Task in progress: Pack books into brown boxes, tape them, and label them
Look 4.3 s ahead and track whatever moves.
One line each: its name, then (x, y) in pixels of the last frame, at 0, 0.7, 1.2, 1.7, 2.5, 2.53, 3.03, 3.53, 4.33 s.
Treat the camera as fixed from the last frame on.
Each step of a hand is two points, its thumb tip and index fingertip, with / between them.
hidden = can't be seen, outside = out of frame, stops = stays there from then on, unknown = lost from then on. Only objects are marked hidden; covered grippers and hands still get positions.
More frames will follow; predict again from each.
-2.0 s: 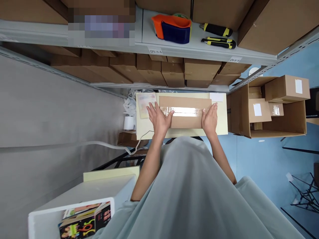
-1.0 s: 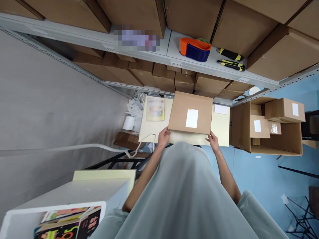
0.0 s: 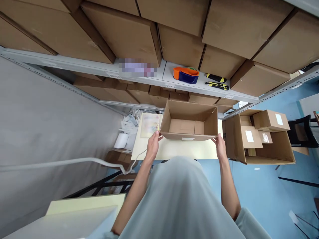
brown cardboard box: (190, 121) (188, 129) stops
thin pastel book: (150, 125) (150, 125) (150, 124) (149, 124) (183, 119) (186, 120) (185, 132) (185, 134) (187, 131)
left hand: (157, 130)/(163, 130) (147, 136)/(147, 134) (152, 130)/(146, 124) (152, 128)/(153, 128) (160, 124)/(166, 124) (163, 123)/(169, 123) (180, 122)/(182, 123) (180, 124)/(182, 126) (179, 126)/(178, 128)
right hand: (219, 133)/(212, 131) (180, 134)/(181, 128) (155, 123)/(156, 126) (154, 124)/(155, 125) (191, 122)/(192, 122) (194, 122)/(194, 122) (189, 128)/(186, 127) (190, 130)/(185, 129) (202, 132)/(202, 128)

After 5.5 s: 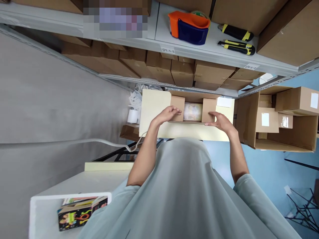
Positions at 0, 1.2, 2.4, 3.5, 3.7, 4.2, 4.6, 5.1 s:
brown cardboard box: (193, 108) (193, 110) (189, 116) (177, 120) (180, 120) (178, 117) stops
orange and blue tape dispenser: (189, 27) (189, 27) (189, 27) (184, 26) (179, 63) (181, 112) (181, 117) (179, 120)
left hand: (182, 109)/(177, 112) (173, 108)/(174, 106) (168, 116)/(168, 114) (144, 100)/(152, 104) (154, 108)/(159, 110) (166, 119)/(169, 123) (155, 122)/(160, 126) (145, 126)/(149, 128)
right hand: (203, 124)/(207, 113) (210, 109)/(211, 108) (205, 117)/(206, 115) (182, 39)/(194, 29) (178, 73)/(188, 67) (179, 122)/(186, 114) (182, 128)/(187, 119) (182, 130)/(184, 123)

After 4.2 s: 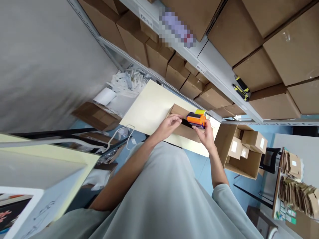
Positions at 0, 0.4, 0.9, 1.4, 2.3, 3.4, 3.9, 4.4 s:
orange and blue tape dispenser: (197, 119) (193, 123) (188, 124) (184, 124) (183, 131) (195, 127) stops
left hand: (181, 119)/(180, 124) (177, 119)/(175, 124) (168, 118)/(167, 121) (166, 120)/(167, 119) (166, 119)/(166, 121) (166, 114)/(162, 117) (170, 116)/(165, 117) (171, 118)/(168, 117)
right hand: (193, 126)/(199, 122) (191, 131)/(196, 126) (187, 133)/(191, 128) (180, 133)/(185, 127) (184, 138)/(190, 135) (195, 131)/(198, 131) (193, 131)/(197, 131) (192, 132)/(196, 133)

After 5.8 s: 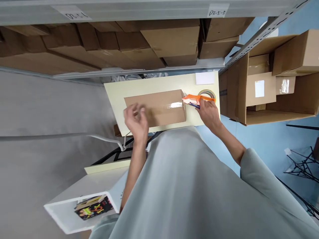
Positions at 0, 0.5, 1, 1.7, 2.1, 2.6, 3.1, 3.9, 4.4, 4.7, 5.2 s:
brown cardboard box: (156, 109) (156, 109) (156, 109) (156, 109) (154, 109) (167, 106) (161, 94) (156, 104) (142, 102) (129, 107) (121, 105)
orange and blue tape dispenser: (200, 100) (193, 112) (155, 80) outside outside outside outside outside outside outside outside
left hand: (145, 110)/(141, 105) (167, 117)/(171, 115) (110, 118)/(117, 113) (52, 118)/(65, 104) (101, 119)/(108, 117) (138, 112)/(131, 107) (137, 115)/(128, 112) (151, 121)/(148, 115) unknown
right hand: (197, 107)/(199, 100) (195, 119)/(189, 110) (163, 90)/(152, 77) outside (151, 77)/(151, 60) (174, 105)/(179, 100) (179, 115)/(181, 112) (170, 100)/(175, 93) (151, 89)/(155, 82) outside (85, 11)/(98, 3)

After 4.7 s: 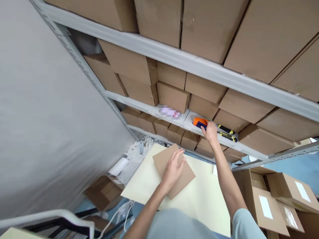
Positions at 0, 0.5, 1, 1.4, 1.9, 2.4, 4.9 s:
brown cardboard box: (173, 171) (170, 167) (173, 167) (173, 167) (173, 167) (173, 167) (179, 165)
orange and blue tape dispenser: (201, 123) (202, 130) (192, 179) (197, 196) (201, 216) (208, 218) (211, 210)
left hand: (183, 158)/(184, 152) (186, 169)/(189, 162) (181, 193)/(184, 186) (183, 213)/(186, 208) outside/(180, 229) outside (177, 187)/(176, 183)
right hand: (202, 128)/(205, 123) (201, 137)/(203, 135) (185, 189)/(188, 179) (186, 211)/(182, 201) (202, 227)/(201, 231) (208, 226)/(208, 234) (208, 220)/(211, 217)

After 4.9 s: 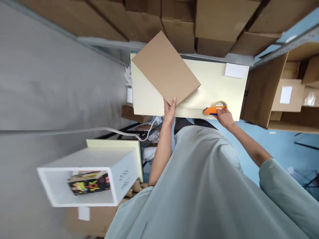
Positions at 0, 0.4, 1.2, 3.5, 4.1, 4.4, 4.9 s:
brown cardboard box: (165, 69) (175, 75) (182, 77) hidden (186, 94) (187, 95) (191, 95)
orange and blue tape dispenser: (216, 109) (224, 110) (210, 87) (205, 105) (214, 119) (235, 110) (211, 92)
right hand: (213, 115)/(216, 113) (221, 116)/(223, 113) (213, 91)/(213, 90) (210, 110)/(207, 108) (218, 123)/(215, 120) (235, 114)/(234, 113) (214, 97)/(211, 96)

